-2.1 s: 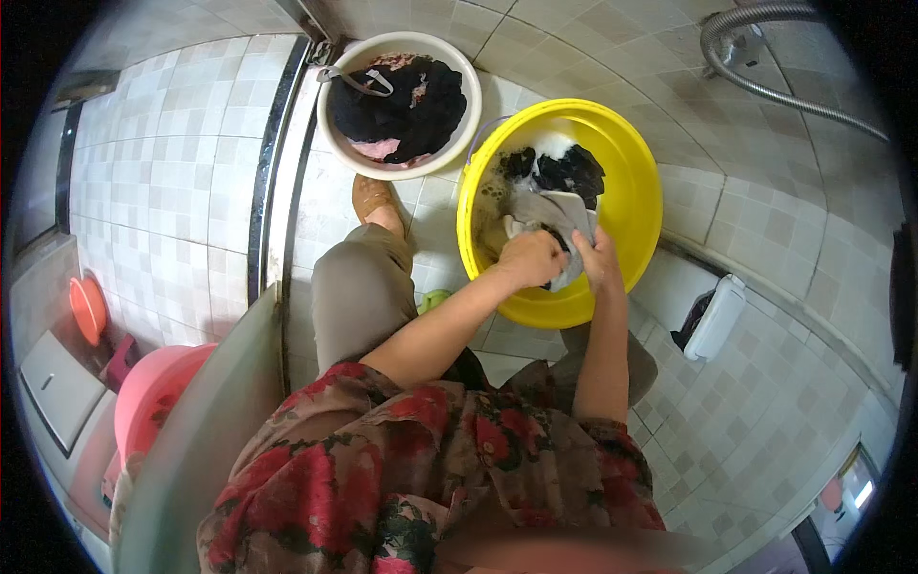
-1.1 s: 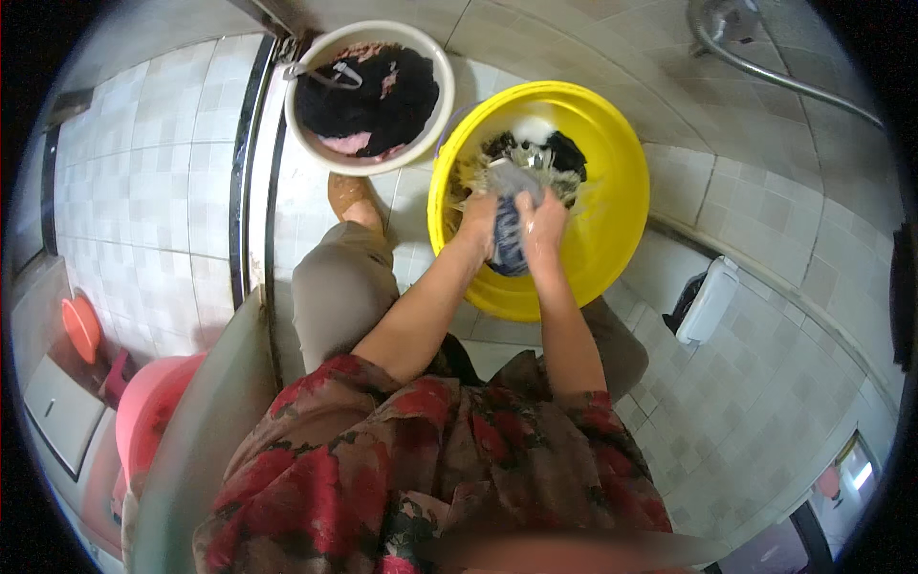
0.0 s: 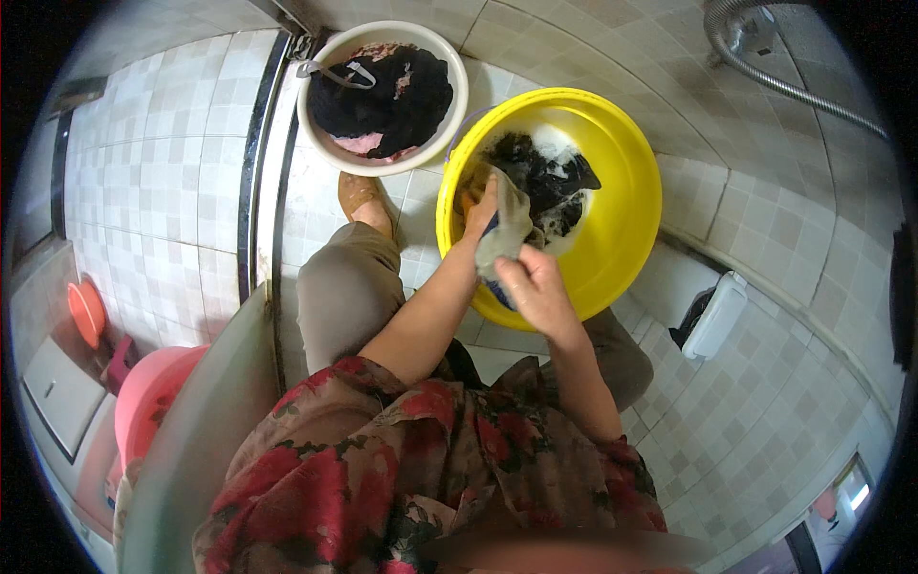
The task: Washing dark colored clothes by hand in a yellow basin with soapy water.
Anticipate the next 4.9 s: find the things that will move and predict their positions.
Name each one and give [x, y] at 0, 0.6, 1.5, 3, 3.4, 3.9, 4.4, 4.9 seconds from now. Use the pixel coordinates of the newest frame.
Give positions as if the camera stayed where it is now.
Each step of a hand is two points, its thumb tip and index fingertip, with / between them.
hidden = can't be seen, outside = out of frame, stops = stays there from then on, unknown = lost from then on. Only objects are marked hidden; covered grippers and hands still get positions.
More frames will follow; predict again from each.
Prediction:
grey and blue towel: [505, 232] [513, 194] [541, 222] [535, 210] [519, 216] [549, 202] [535, 219] [555, 241]
left hand: [493, 182]/[508, 191] [503, 196]/[511, 190] [508, 182]/[537, 199] [532, 201]/[549, 206] [516, 194]/[532, 200] [575, 250]/[572, 222] [521, 175]/[526, 181] [562, 226]/[553, 217]
right hand: [506, 250]/[497, 253] [533, 186]/[542, 191] [556, 240]/[556, 219] [542, 220]/[557, 222] [540, 209]/[548, 210] [593, 220]/[585, 201] [584, 220]/[572, 216] [582, 196]/[577, 202]

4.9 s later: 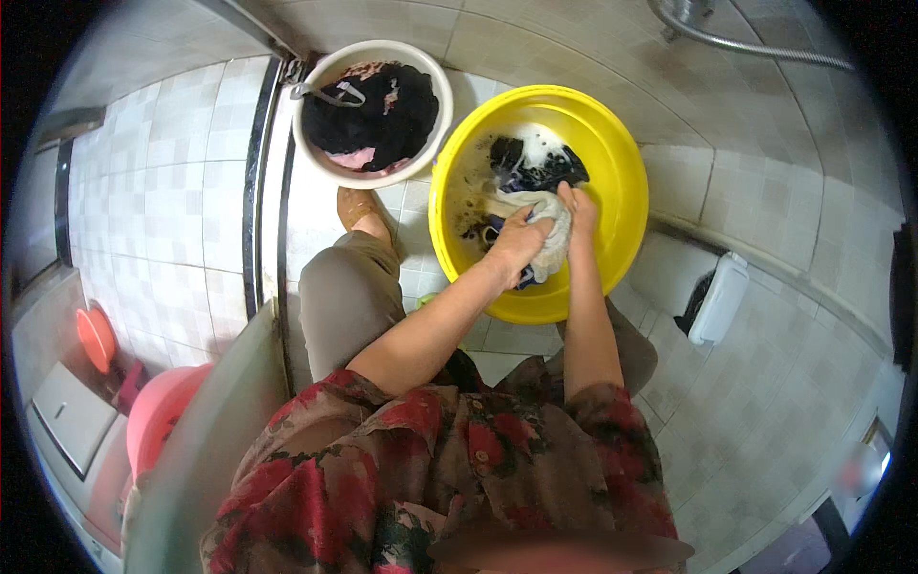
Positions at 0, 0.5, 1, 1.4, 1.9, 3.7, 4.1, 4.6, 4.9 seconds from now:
grey and blue towel: [542, 230] [538, 241] [533, 222] [530, 208] [552, 207] [570, 193] [610, 188] [599, 192] [580, 188]
left hand: [545, 213]/[537, 207] [514, 168]/[504, 163] [508, 170]/[485, 158] [482, 160]/[487, 183] [531, 192]/[516, 188] [587, 206]/[569, 156] [512, 139]/[525, 151] [518, 111]/[558, 120] [573, 165]/[557, 165]
right hand: [563, 183]/[560, 190] [552, 229]/[563, 208] [495, 192]/[498, 186] [566, 191]/[547, 181] [570, 201]/[569, 190] [535, 230]/[589, 155] [624, 193]/[628, 159] [675, 224]/[658, 164] [624, 162]/[613, 135]

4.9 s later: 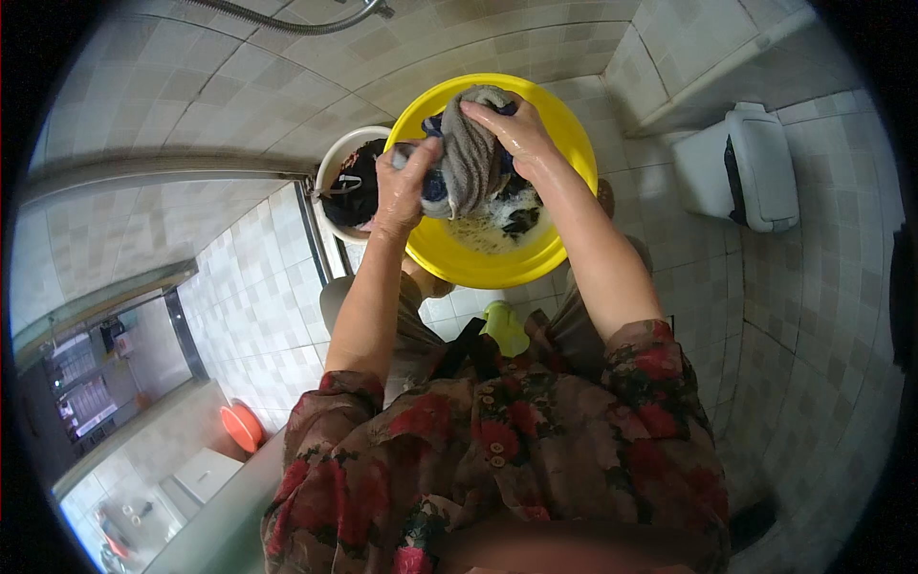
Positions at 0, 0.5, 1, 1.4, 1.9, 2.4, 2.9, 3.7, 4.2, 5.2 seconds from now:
grey and blue towel: [462, 151] [482, 182] [470, 163] [485, 179] [534, 203] [562, 208] [558, 202] [330, 157] [365, 162] [365, 162]
glossy black garment: [519, 215] [519, 215] [519, 215] [519, 215] [519, 215] [519, 215] [519, 215] [519, 215] [519, 215] [521, 185]
left hand: [428, 142]/[432, 149] [482, 194]/[468, 184] [411, 145]/[432, 132] [417, 160]/[440, 140] [491, 214]/[488, 205] [532, 255]/[535, 233] [535, 249]/[538, 231] [253, 162]/[267, 153] [405, 166]/[406, 161] [491, 191]/[485, 187]
right hand: [465, 108]/[472, 95] [460, 150]/[496, 134] [494, 92]/[491, 98] [498, 82]/[469, 77] [466, 148]/[471, 158] [497, 178]/[507, 189] [497, 175]/[507, 185] [467, 148]/[472, 159] [483, 145]/[488, 150] [528, 202]/[524, 193]

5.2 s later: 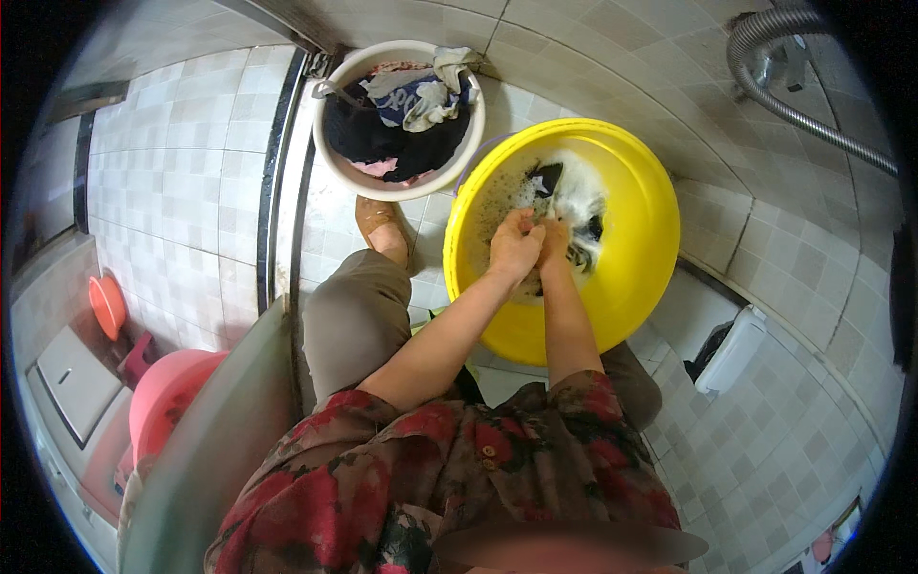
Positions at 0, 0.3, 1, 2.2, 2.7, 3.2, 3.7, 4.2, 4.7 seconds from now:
glossy black garment: [562, 237] [537, 229] [544, 226] [524, 261] [588, 262] [508, 269] [488, 261] [503, 266] [508, 263]
black underwear with white tag: hidden hidden hidden hidden hidden [568, 250] [536, 234] [599, 265] [590, 279]
left hand: [538, 230]/[529, 214] [512, 206]/[503, 207] [532, 198]/[540, 192] [545, 331]/[548, 310] [546, 218]/[571, 236] [527, 246]/[526, 244] [507, 253]/[504, 229] [513, 255]/[514, 241] [519, 248]/[523, 241]
right hand: [543, 239]/[543, 225] [563, 221]/[555, 214] [555, 232]/[555, 231] [544, 234]/[563, 218] [618, 298]/[636, 266] [587, 252]/[586, 242] [556, 230]/[565, 222] [631, 239]/[628, 225] [631, 270]/[639, 257]

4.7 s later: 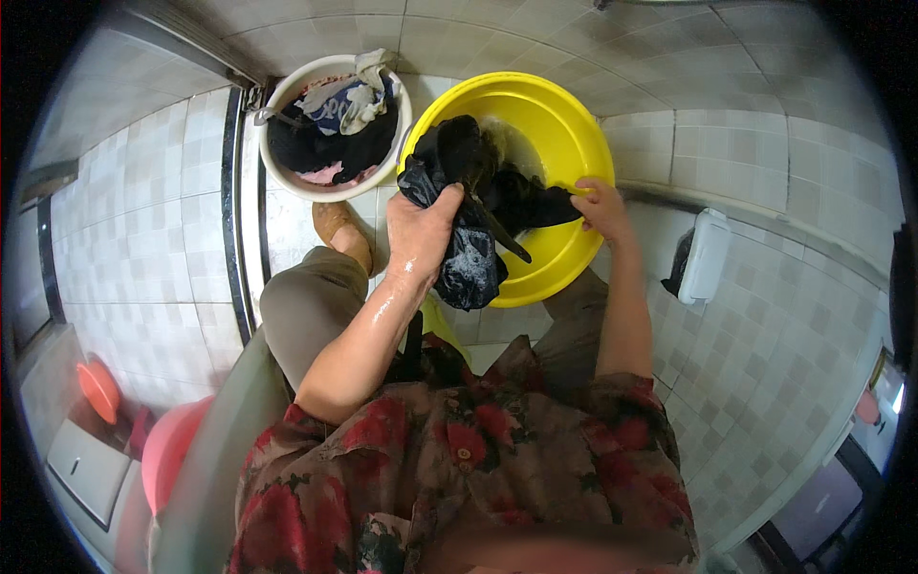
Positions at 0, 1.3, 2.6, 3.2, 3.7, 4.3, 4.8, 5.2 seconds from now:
glossy black garment: [456, 212] [497, 215] stops
black underwear with white tag: [534, 204] [645, 217] [617, 206] [508, 159] [566, 152] [601, 153] [514, 154] [504, 137]
left hand: [459, 187]/[462, 182] [536, 175]/[493, 127] [516, 162]/[475, 156] [468, 117]/[488, 107] [515, 145]/[533, 149] [545, 167]/[537, 145] [465, 165]/[456, 138] [468, 169]/[459, 137]
right hand: [576, 200]/[580, 188] [795, 210]/[795, 190] [640, 161]/[630, 139] [479, 187]/[490, 159] [544, 139]/[544, 145] [579, 118]/[573, 117] [468, 227]/[467, 193] [522, 165]/[525, 170]

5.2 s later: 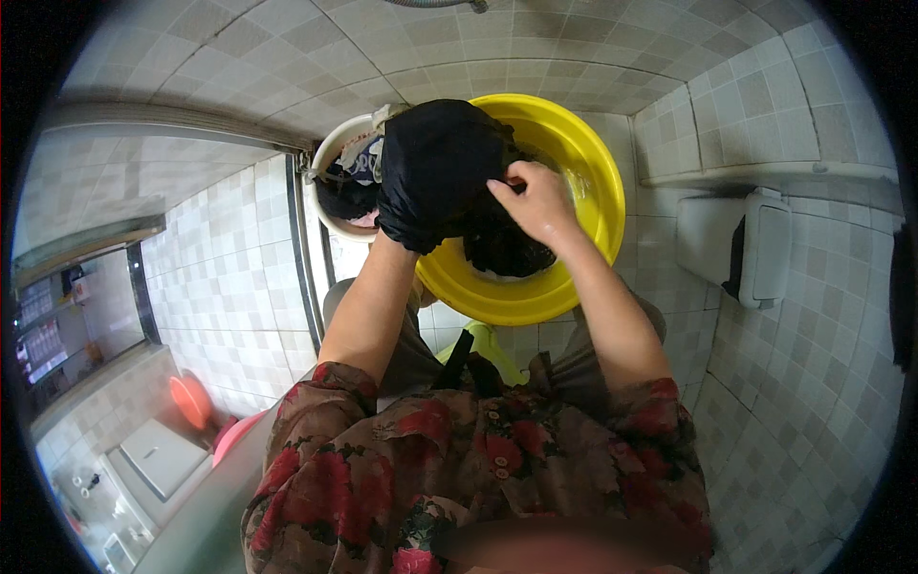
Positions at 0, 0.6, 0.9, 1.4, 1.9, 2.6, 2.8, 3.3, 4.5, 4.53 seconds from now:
black underwear with white tag: [442, 165] [457, 175] [471, 196] [464, 190] [472, 208] [545, 170] [530, 162] [490, 164] [517, 162] [517, 161]
left hand: [462, 197]/[451, 170] [476, 201]/[464, 168] [501, 195]/[501, 167] [523, 202]/[522, 169] [514, 203]/[517, 187] [488, 202]/[483, 192] [519, 205]/[516, 195] [435, 129]/[448, 127] [413, 151]/[411, 133] [411, 150]/[409, 132]
right hand: [501, 183]/[511, 187] [545, 158]/[546, 143] [505, 178]/[486, 168] [446, 215]/[461, 211] [481, 178]/[500, 175] [584, 132]/[569, 128] [563, 132]/[552, 126] [576, 129]/[576, 127] [635, 129]/[633, 116] [637, 128]/[635, 114]

